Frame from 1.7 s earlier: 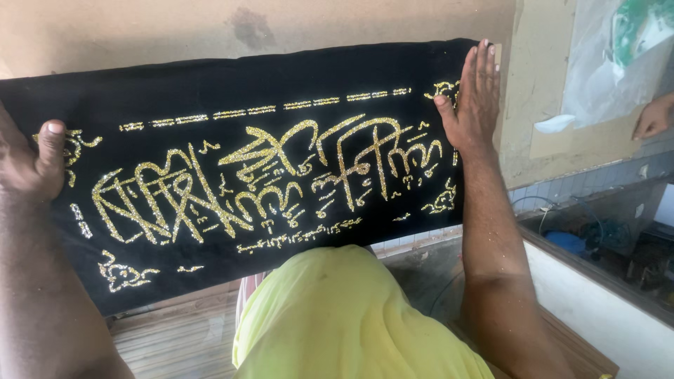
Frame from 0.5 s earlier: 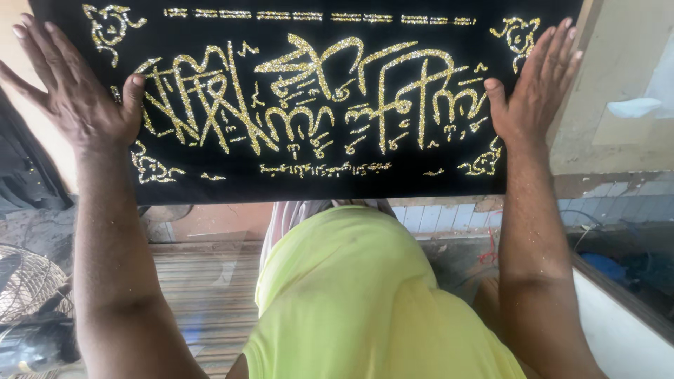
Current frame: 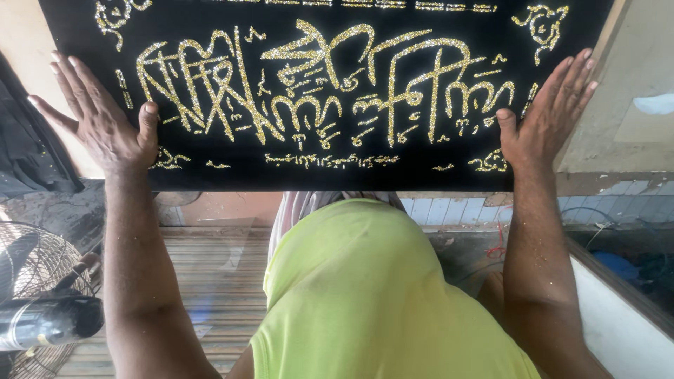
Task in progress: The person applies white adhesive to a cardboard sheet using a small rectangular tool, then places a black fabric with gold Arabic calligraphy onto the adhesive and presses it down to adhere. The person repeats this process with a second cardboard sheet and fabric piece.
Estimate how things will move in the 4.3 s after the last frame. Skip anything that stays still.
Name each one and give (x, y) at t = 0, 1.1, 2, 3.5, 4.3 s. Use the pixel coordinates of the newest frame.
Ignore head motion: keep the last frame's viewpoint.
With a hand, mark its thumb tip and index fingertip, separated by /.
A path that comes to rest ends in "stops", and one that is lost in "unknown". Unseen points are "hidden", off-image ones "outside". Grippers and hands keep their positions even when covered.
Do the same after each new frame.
black calligraphy fabric on cardboard backing: (324, 79) (331, 105) stops
left hand: (149, 105)/(70, 62) (505, 200)/(505, 156) (430, 171)/(384, 140) (268, 175)/(208, 156) (236, 180)/(188, 161)

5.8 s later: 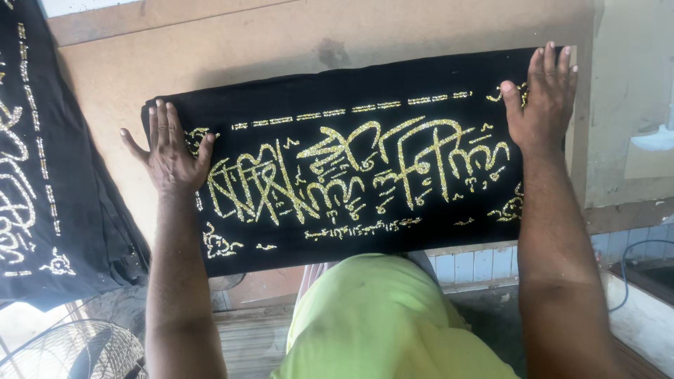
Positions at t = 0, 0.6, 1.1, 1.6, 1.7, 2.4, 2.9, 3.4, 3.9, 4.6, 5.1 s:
black calligraphy fabric on cardboard backing: (363, 166) (363, 166) (363, 166) (363, 166) (363, 166) (363, 166) (363, 166) (363, 166) (334, 197) (318, 196) (253, 130)
left hand: (213, 129)/(168, 102) (209, 120)/(164, 100) (221, 108)/(179, 86) (386, 178)/(363, 141) (404, 188)/(380, 145) (426, 223)/(404, 167) (268, 268)/(229, 244) (268, 286)/(214, 266) (227, 288)/(174, 302) (329, 304)/(324, 285) (240, 251)/(241, 230)
right hand: (507, 83)/(544, 50) (338, 103)/(404, 61) (373, 106)/(407, 49) (486, 44)/outside (482, 49)/(554, 0) (455, 214)/(495, 167) (466, 217)/(473, 190) (396, 282)/(423, 226) (509, 256)/(556, 212) (540, 246)/(541, 231) (556, 222)/(552, 185)

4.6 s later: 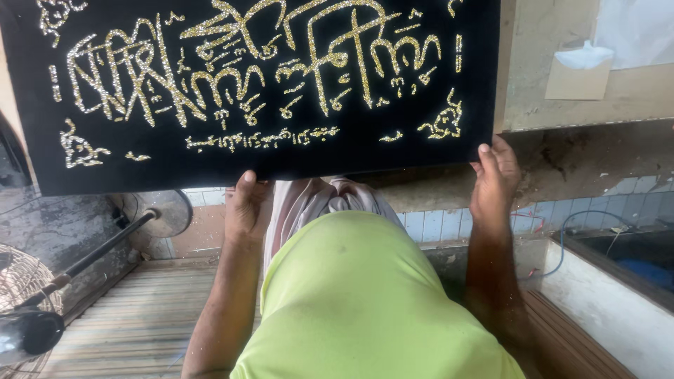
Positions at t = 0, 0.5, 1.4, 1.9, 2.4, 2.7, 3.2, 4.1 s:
black calligraphy fabric on cardboard backing: (258, 65) outside outside outside outside outside hidden hidden
small rectangular glue spreader: (579, 74) (579, 74) (579, 74) (579, 74) (601, 69) (633, 68) outside (611, 52)
left hand: (254, 175)/(254, 161) (130, 47)/(140, 38) outside outside outside (440, 12)/outside (469, 38)/(449, 6) (471, 44)/(448, 16)
right hand: (484, 147)/(488, 135) (491, 70)/(494, 34) outside (468, 10)/outside (566, 91)/(626, 96) (610, 87)/(623, 80) outside (599, 76)/(607, 66)

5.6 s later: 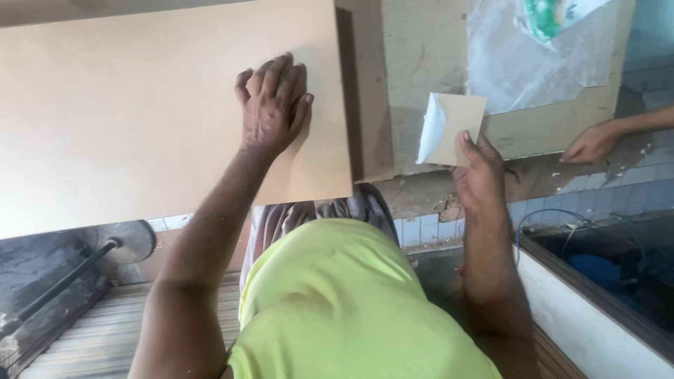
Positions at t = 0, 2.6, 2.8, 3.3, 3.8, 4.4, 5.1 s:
large brown cardboard sheet: (137, 111) (249, 90) (234, 77) (222, 86) (238, 78) (238, 78) (220, 18)
small rectangular glue spreader: (452, 130) outside (92, 195) (316, 226) (276, 203) (164, 222) (323, 254)
left hand: (306, 98)/(293, 69) (83, 16)/outside (89, 23)/outside (157, 161)/(130, 163) (174, 137)/(171, 84) (187, 137)/(187, 83) (225, 198)/(240, 171)
right hand: (464, 137)/(457, 125) (57, 194)/(60, 187) (158, 198)/(164, 187) (330, 232)/(342, 220) (291, 215)/(290, 202) (223, 222)/(223, 210) (337, 258)/(339, 246)

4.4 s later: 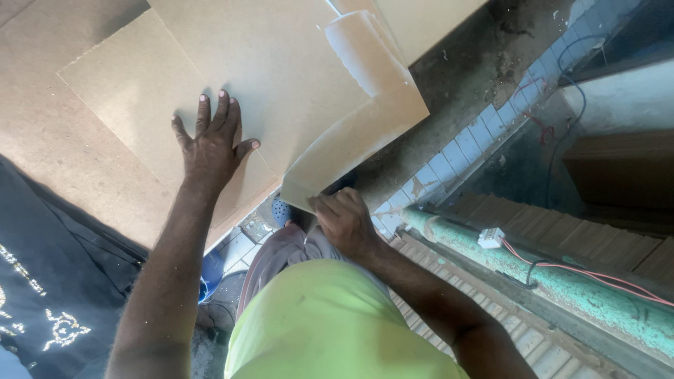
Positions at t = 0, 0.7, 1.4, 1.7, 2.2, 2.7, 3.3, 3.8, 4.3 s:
large brown cardboard sheet: (274, 53) (240, 11) (205, 133) (193, 146) stops
small rectangular glue spreader: (302, 194) (434, 168) (447, 35) (430, 47) (375, 83) (332, 137) (274, 158) (231, 224) (219, 199)
left hand: (259, 147)/(234, 102) (318, 180)/(317, 149) (168, 275)/(102, 267) (179, 288)/(115, 283) (177, 291)/(104, 291) (181, 287)/(104, 289) (185, 283)/(102, 287) (187, 282)/(103, 290) (181, 291)/(94, 298)
right hand: (333, 193)/(327, 182) (443, 176)/(436, 168) (459, 44)/(450, 37) (442, 53)/(436, 44) (388, 112)/(376, 98) (349, 148)/(342, 141) (306, 168)/(304, 163) (259, 213)/(255, 212) (240, 210)/(233, 206)

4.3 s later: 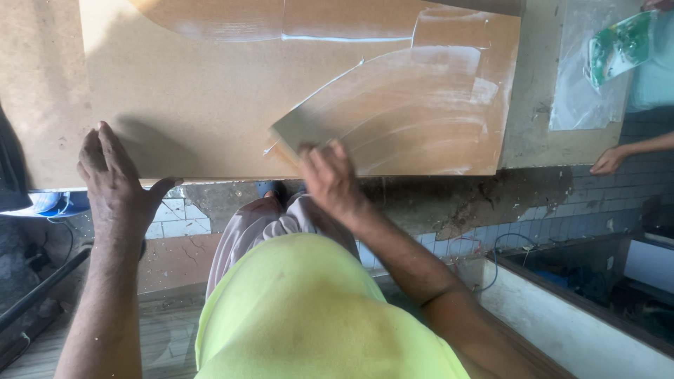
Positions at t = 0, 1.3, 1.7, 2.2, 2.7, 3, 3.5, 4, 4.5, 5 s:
large brown cardboard sheet: (295, 74) (295, 74) (295, 74) (295, 74) (295, 74) (295, 74) (295, 74) (343, 101) (290, 70) (300, 64)
small rectangular glue spreader: (298, 134) (284, 139) (310, 135) (170, 165) (86, 175) (200, 68) (58, 195) (377, 208) (485, 186) (440, 189)
left hand: (177, 185)/(100, 129) (162, 196)/(71, 151) (155, 195)/(57, 146) (63, 81)/(53, 76) (73, 63)/(77, 67) (70, 62)/(70, 65) (79, 58)/(75, 52) (122, 61)/(118, 60) outside (309, 195)/(318, 195)
right hand: (307, 156)/(305, 148) (305, 162)/(299, 152) (315, 167)/(315, 164) (192, 197)/(176, 183) (125, 195)/(123, 188) (185, 103)/(182, 91) (101, 219)/(89, 201) (374, 227)/(372, 222) (483, 199)/(479, 190) (439, 204)/(435, 196)

